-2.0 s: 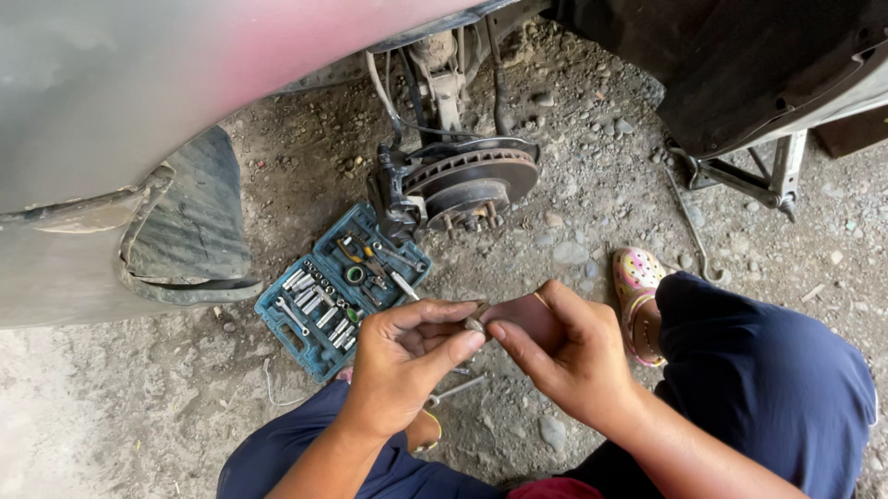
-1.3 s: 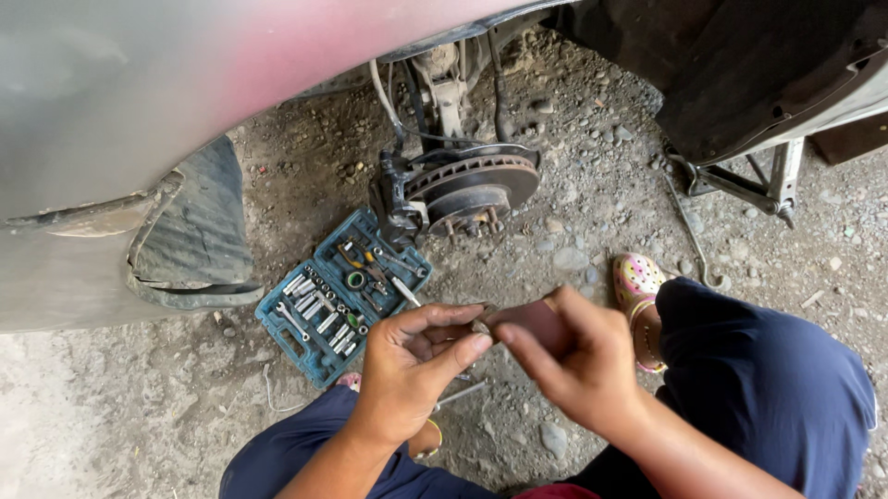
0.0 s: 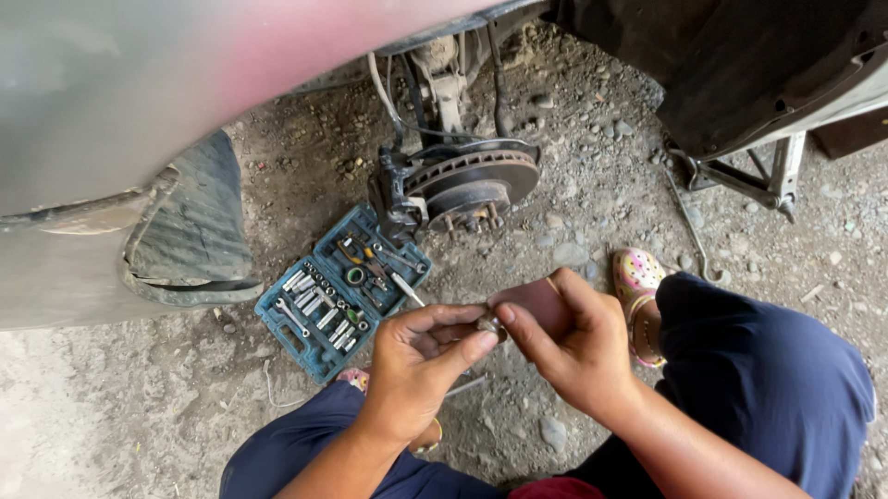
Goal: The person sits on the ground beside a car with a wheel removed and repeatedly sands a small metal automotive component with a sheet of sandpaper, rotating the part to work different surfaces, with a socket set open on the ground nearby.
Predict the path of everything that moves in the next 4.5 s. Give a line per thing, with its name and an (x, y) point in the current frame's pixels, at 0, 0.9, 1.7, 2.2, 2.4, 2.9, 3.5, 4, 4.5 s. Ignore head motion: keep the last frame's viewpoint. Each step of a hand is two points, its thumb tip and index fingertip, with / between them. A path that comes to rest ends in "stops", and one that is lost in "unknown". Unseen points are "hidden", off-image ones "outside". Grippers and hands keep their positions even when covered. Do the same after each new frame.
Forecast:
small silver metal part: (488, 324) (477, 316) stops
right hand: (505, 312)/(529, 313) (500, 321)/(525, 319) (501, 323)/(538, 327) (506, 321)/(541, 323) (504, 328)/(543, 329) (507, 325)/(534, 323) (506, 326)/(549, 330) stops

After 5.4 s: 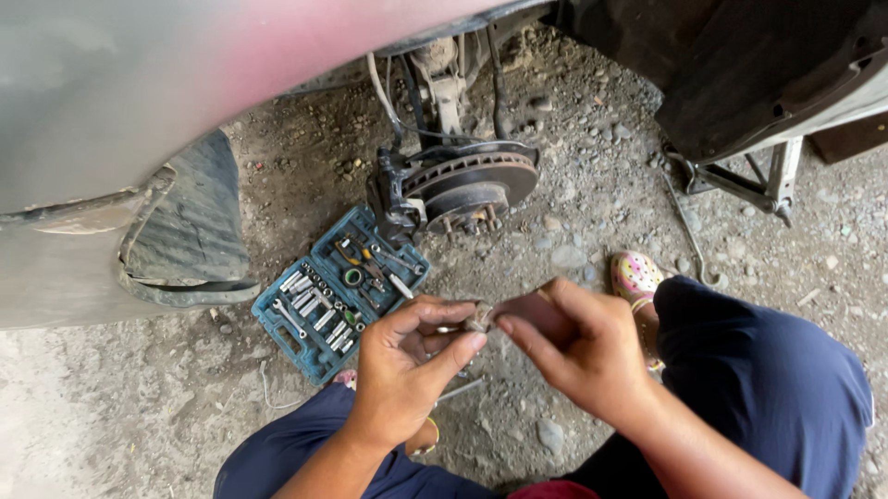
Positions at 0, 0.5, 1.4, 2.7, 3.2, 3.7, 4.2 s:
small silver metal part: (477, 320) (476, 319) (478, 316) (481, 328) (481, 329) (492, 333) (482, 319)
left hand: (475, 342)/(470, 313) (475, 341)/(469, 314) (474, 337)/(470, 311) (483, 343)/(476, 321) (483, 344)/(479, 320) (491, 348)/(485, 327) (480, 338)/(473, 315)
right hand: (503, 326)/(529, 324) (506, 333)/(521, 325) (505, 323)/(526, 320) (505, 325)/(534, 326) (500, 323)/(535, 328) (502, 316)/(539, 324) (515, 316)/(521, 307)

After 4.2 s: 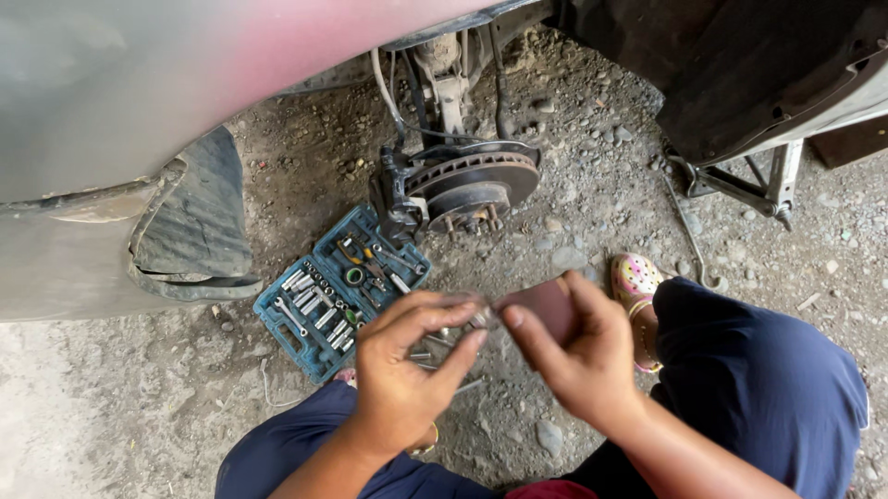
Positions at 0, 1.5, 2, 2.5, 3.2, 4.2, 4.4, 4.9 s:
reddish-brown sandpaper: (542, 308) (529, 312) (530, 311) (550, 308) (539, 291) (553, 282) (526, 299) (536, 301)
right hand: (516, 316)/(522, 306) (499, 319)/(531, 321) (501, 320)/(535, 323) (522, 326)/(524, 308) (513, 306)/(542, 302) (523, 292)/(549, 296) (499, 311)/(536, 308) (504, 311)/(513, 290)

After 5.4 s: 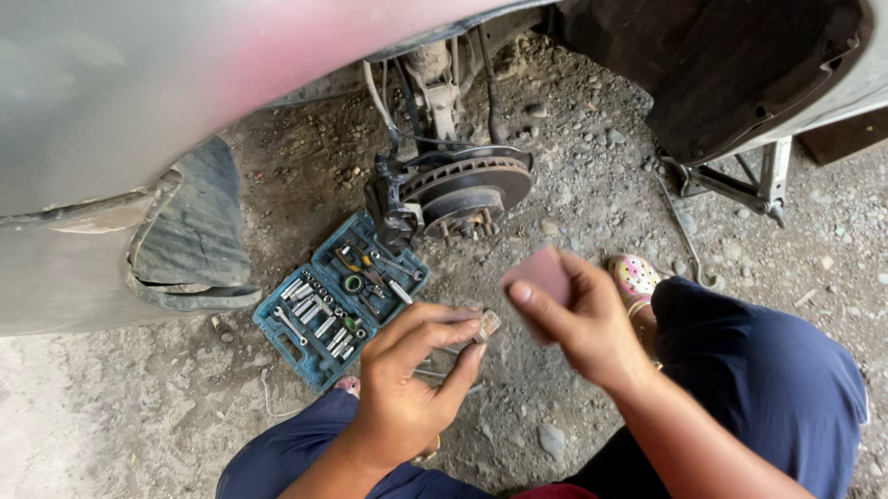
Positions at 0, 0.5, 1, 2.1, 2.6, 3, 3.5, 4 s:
reddish-brown sandpaper: (538, 281) (519, 310) (536, 286) (523, 296) (516, 313) stops
left hand: (478, 346)/(474, 329) (479, 341)/(465, 311) (479, 348)/(474, 315) (473, 338)/(469, 309) (474, 338)/(469, 311) (473, 341)/(469, 314) (483, 348)/(481, 322) (475, 342)/(471, 315)
right hand: (514, 290)/(513, 280) (501, 315)/(496, 307) (511, 284)/(551, 296) (494, 303)/(528, 306) (491, 319)/(514, 315) (492, 323)/(499, 314) (498, 317)/(523, 318) (495, 315)/(503, 305)

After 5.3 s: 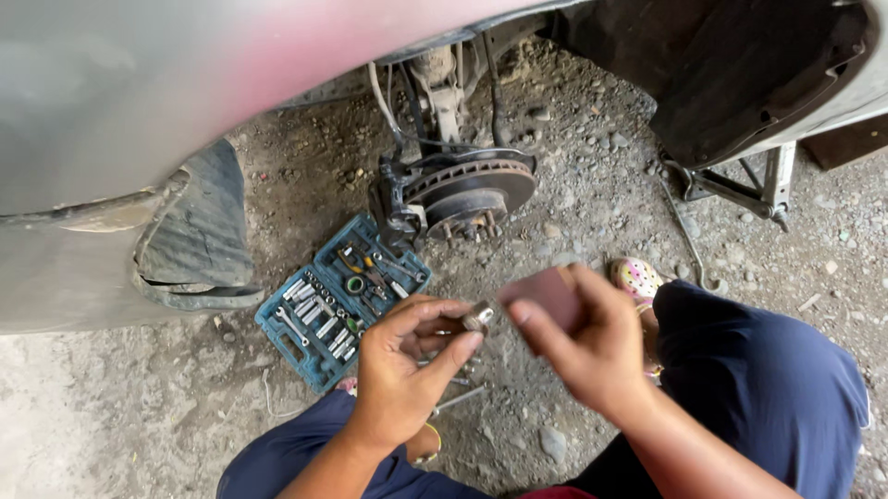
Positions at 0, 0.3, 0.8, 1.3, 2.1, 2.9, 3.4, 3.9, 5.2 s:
reddish-brown sandpaper: (541, 298) (530, 299) (547, 280) (538, 291) (534, 289) (531, 281) (502, 221) (537, 232) (525, 234)
small silver metal part: (479, 317) (483, 324) (486, 320) (475, 316) (485, 322) (478, 319) (446, 310) (437, 318) (441, 319)
left hand: (474, 342)/(470, 311) (479, 341)/(475, 314) (479, 343)/(479, 316) (473, 338)/(467, 305) (481, 344)/(473, 315) (474, 338)/(469, 312) (441, 328)/(437, 304) (433, 336)/(429, 313) (439, 338)/(432, 315)
right hand: (515, 307)/(528, 297) (509, 309)/(510, 299) (526, 282)/(529, 273) (525, 298)/(519, 289) (517, 292)/(548, 297) (515, 298)/(521, 273) (488, 210)/(512, 207) (514, 217)/(533, 222) (504, 217)/(517, 220)

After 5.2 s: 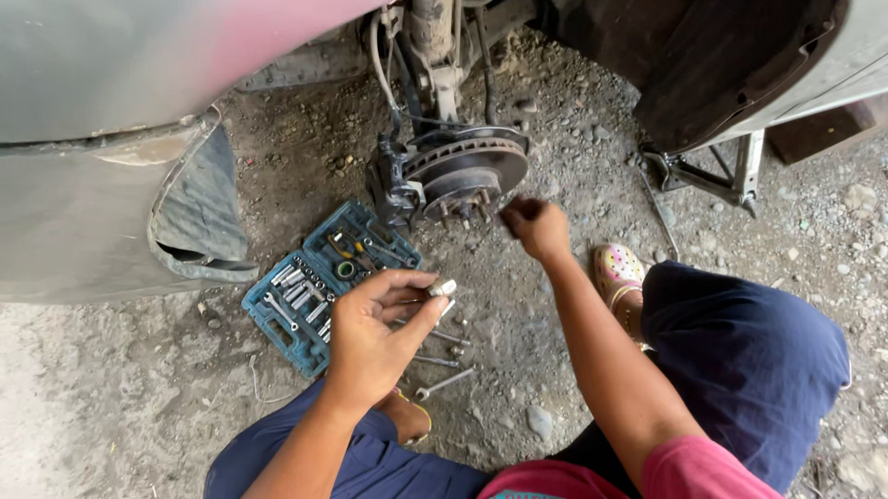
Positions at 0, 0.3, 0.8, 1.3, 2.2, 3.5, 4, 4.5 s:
reddish-brown sandpaper: (516, 215) (496, 188) (498, 186) (506, 185) (503, 182) (512, 230) (505, 226) (490, 248)
small silver metal part: (443, 287) (439, 286) (446, 287) (448, 288) (438, 285) (493, 213) stops
left hand: (441, 305)/(434, 283) (438, 304)/(432, 282) (444, 303)/(438, 282) (446, 303)/(440, 283) (437, 301)/(431, 280) (434, 297)/(416, 273) (439, 306)/(424, 284) (441, 309)/(427, 286)
right hand: (497, 197)/(509, 202) (495, 186)/(485, 176) (489, 184)/(488, 172) (501, 187)/(497, 177) (501, 182)/(499, 169) (483, 202)/(496, 210) (480, 199)/(486, 209) (494, 190)/(471, 205)

